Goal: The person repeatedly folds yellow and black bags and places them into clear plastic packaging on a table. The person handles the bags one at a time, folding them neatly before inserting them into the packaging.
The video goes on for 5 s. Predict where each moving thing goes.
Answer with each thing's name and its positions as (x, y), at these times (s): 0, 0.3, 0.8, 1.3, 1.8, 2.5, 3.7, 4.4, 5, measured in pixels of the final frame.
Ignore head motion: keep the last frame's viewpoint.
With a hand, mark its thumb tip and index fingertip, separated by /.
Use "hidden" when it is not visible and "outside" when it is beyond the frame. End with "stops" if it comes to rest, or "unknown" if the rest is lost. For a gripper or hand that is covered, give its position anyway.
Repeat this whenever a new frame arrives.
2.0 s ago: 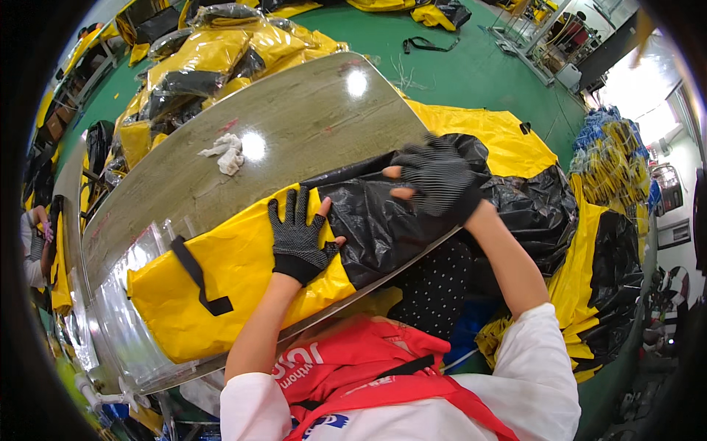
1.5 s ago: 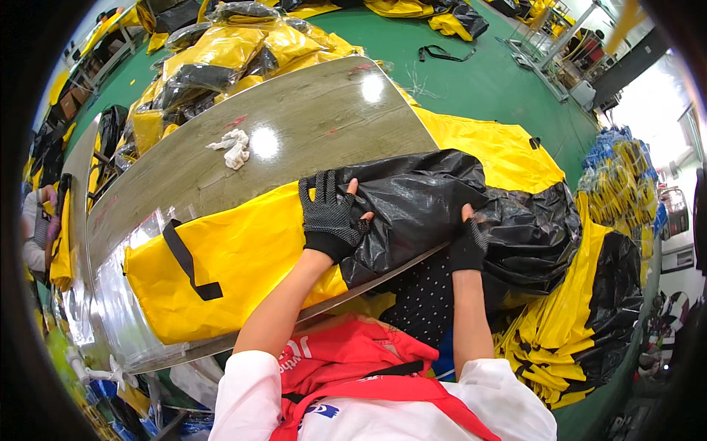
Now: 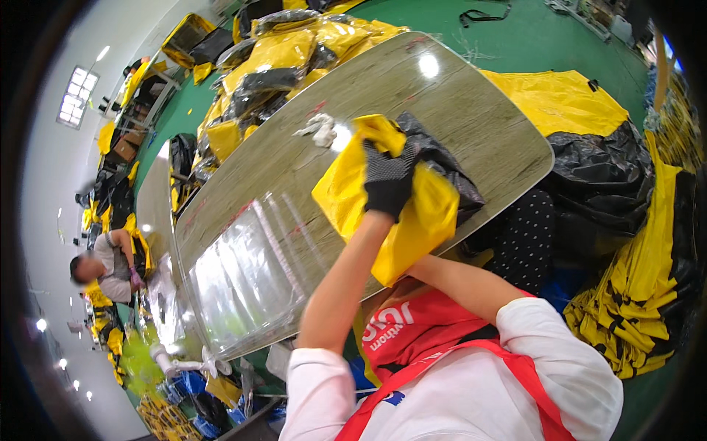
yellow and black bag: (398, 198) (414, 189) (420, 193) (448, 151) (459, 152) (450, 227) (389, 302) (396, 299) (400, 301)
clear plastic packaging sleeve: (245, 276) (245, 276) (245, 276) (245, 276) (245, 276) (280, 255) (285, 222) (323, 205) (332, 204)
left hand: (407, 153)/(388, 139) (459, 163)/(452, 137) (419, 155)/(428, 139) (412, 195)/(397, 179) (342, 167)/(327, 157) (353, 249)/(349, 231) (347, 300)/(332, 273) (333, 289)/(332, 273) (340, 289)/(342, 281)
right hand: (363, 225)/(352, 209) (366, 236)/(357, 221) (436, 210)/(432, 172) (498, 176)/(493, 172) (506, 173)/(497, 167) (503, 214)/(489, 202) (422, 227)/(421, 230) (434, 222)/(431, 219) (446, 232)/(444, 225)

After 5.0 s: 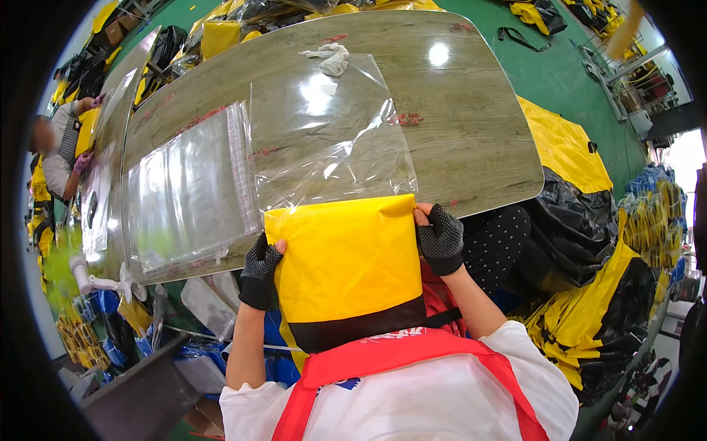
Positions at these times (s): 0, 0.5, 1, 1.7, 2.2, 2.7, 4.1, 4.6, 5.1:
yellow and black bag: (347, 272) (351, 272) (354, 271) (357, 272) (367, 276) (369, 278) (383, 275) (381, 190) (412, 161)
clear plastic packaging sleeve: (329, 138) (338, 136) (345, 142) (344, 180) (351, 180) (357, 207) (372, 225) (363, 193) (421, 182)
left hand: (281, 244)/(285, 233) (291, 224)/(275, 192) (304, 240)/(305, 235) (321, 287)/(310, 264) (292, 232)/(300, 229) (331, 315)/(324, 298) (346, 335)/(340, 302) (381, 300)/(375, 270) (342, 215)/(314, 170)
right hand: (417, 212)/(416, 204) (422, 214)/(421, 209) (416, 238)/(417, 232) (409, 282)/(416, 248) (417, 211)/(409, 211) (413, 316)/(426, 293) (434, 342)/(436, 293) (450, 239)/(462, 184) (511, 162)/(492, 142)

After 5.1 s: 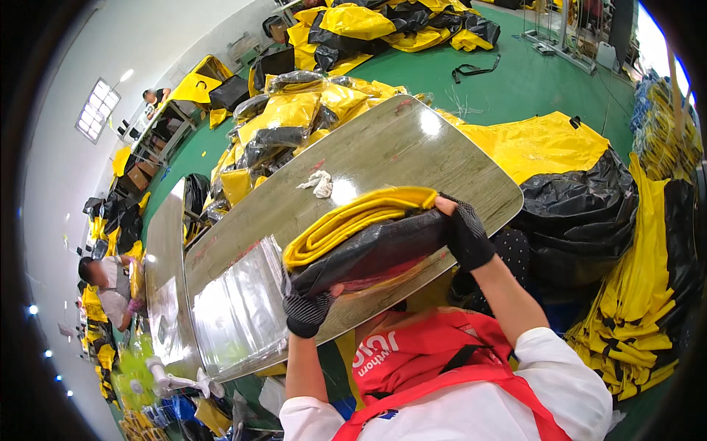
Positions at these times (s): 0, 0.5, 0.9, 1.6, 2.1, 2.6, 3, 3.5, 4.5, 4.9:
yellow and black bag: (370, 243) (359, 260) (360, 269) (350, 224) (328, 171) (371, 224) (384, 227) (352, 232) (410, 318) (403, 320)
clear plastic packaging sleeve: (370, 254) (355, 247) (360, 245) (353, 234) (324, 170) (365, 219) (378, 218) (341, 212) (399, 299) (395, 301)
left hand: (340, 291)/(317, 268) (270, 291)/(277, 273) (277, 296)/(283, 281) (251, 252)/(256, 242) (188, 211)/(200, 201) (275, 251)/(266, 218) (305, 234)/(301, 233) (214, 254)/(206, 247) (294, 246)/(304, 246) (281, 246)/(300, 246)
right hand: (439, 208)/(426, 200) (415, 223)/(405, 220) (422, 277)/(414, 258) (411, 178)/(407, 177) (376, 98)/(372, 95) (398, 142)/(397, 136) (412, 188)/(404, 174) (413, 132)/(408, 133) (297, 236)/(303, 233) (297, 241)/(302, 235)

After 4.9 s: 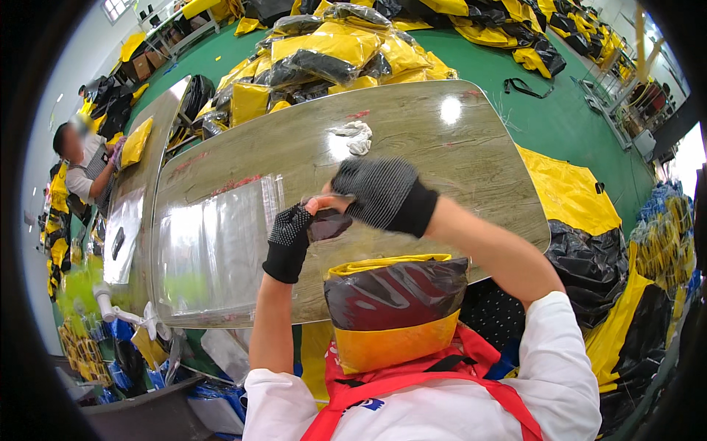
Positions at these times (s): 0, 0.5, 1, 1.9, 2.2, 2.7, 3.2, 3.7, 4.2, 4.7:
yellow and black bag: (395, 311) (393, 307) (379, 307) (264, 99) (339, 52) stops
clear plastic packaging sleeve: (394, 289) (392, 284) (379, 305) (263, 97) (339, 52) stops
yellow and black bag: (572, 226) (572, 226) (572, 226) (564, 231) (563, 228) (529, 225) (459, 213) (401, 218) (394, 217) (398, 211)
thin adhesive backing strip: (331, 198) (528, 82) hidden hidden hidden hidden hidden hidden hidden hidden
left hand: (313, 199)/(333, 204) (311, 203)/(322, 208) (308, 290)/(323, 290) (298, 134)/(292, 123) (380, 166)/(378, 160) (393, 163)/(395, 148) (274, 158)/(271, 150) (327, 214)/(328, 184) (414, 233)/(416, 204) (423, 232)/(424, 200)
right hand: (337, 200)/(342, 192) (528, 46)/(520, 44) (471, 278)/(460, 258) (515, 228)/(514, 230) (515, 217)/(514, 220) (474, 361)/(455, 357) (485, 279)/(492, 263) (526, 181)/(544, 169) (511, 182)/(526, 186) (517, 190)/(515, 172)

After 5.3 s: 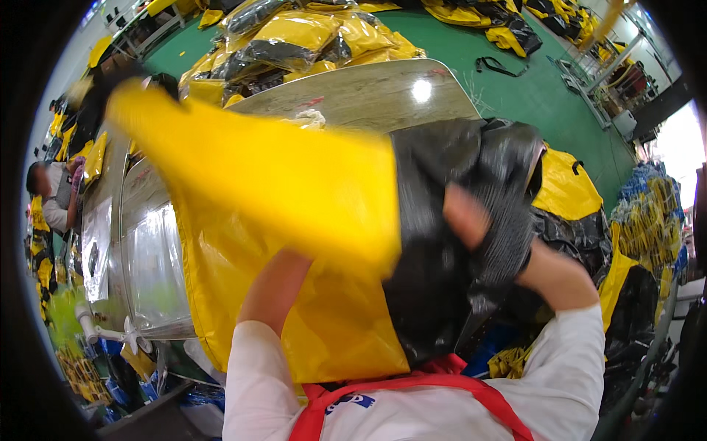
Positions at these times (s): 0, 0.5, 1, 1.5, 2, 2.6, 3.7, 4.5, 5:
yellow and black bag: (359, 232) (356, 268) (367, 263) (373, 262) (379, 271) (355, 249) (375, 233) (388, 236) (341, 247)
left hand: (384, 215)/(389, 184) (259, 308)/(253, 288) (136, 251)/(131, 224) (251, 247)/(241, 218) (407, 269)/(428, 235) (246, 305)/(242, 275) (281, 231)/(272, 199) (455, 231)/(450, 190) (325, 220)/(329, 189)
right hand: (438, 234)/(414, 204) (455, 295)/(430, 291) (435, 326)/(419, 290) (454, 213)/(473, 178) (448, 329)/(447, 313) (437, 203)/(443, 202) (451, 197)/(454, 184) (533, 223)/(527, 220) (387, 270)/(383, 233)

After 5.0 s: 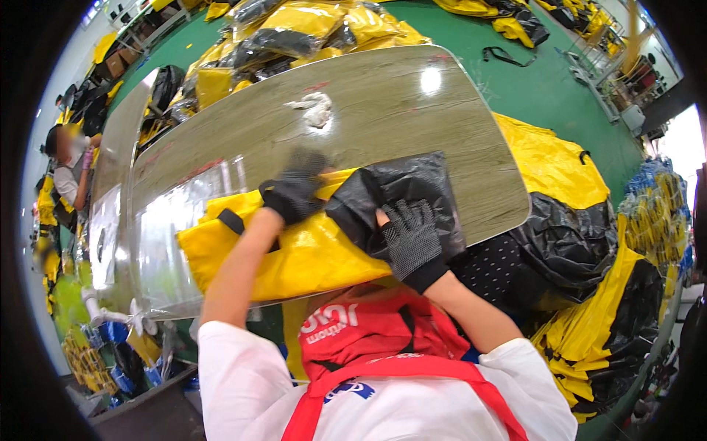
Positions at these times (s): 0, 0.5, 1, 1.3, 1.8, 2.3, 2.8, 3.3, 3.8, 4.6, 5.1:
yellow and black bag: (331, 229) (313, 235) (334, 223) (377, 216) (388, 222) (424, 182) (416, 185) (423, 184) (396, 256) (399, 248) (328, 309)
clear plastic packaging sleeve: (171, 237) (171, 237) (171, 237) (171, 237) (171, 237) (171, 237) (171, 237) (179, 261) (239, 237) (240, 244) (245, 232)
left hand: (316, 205)/(319, 175) (193, 245)/(207, 240) (284, 208)/(293, 187) (424, 195)/(417, 153) (407, 198)/(423, 166) (370, 199)/(382, 188) (326, 146)/(313, 146) (232, 255)/(223, 239) (303, 249)/(302, 227) (287, 241)/(290, 227) (289, 292)/(295, 270)
right hand: (378, 250)/(372, 212) (308, 245)/(322, 200) (315, 229)/(317, 203) (330, 259)/(326, 242) (428, 226)/(433, 199) (470, 223)/(466, 213) (459, 214)/(451, 201) (470, 218)/(464, 203) (457, 255)/(448, 237) (458, 253)/(448, 236) (378, 222)/(375, 219)

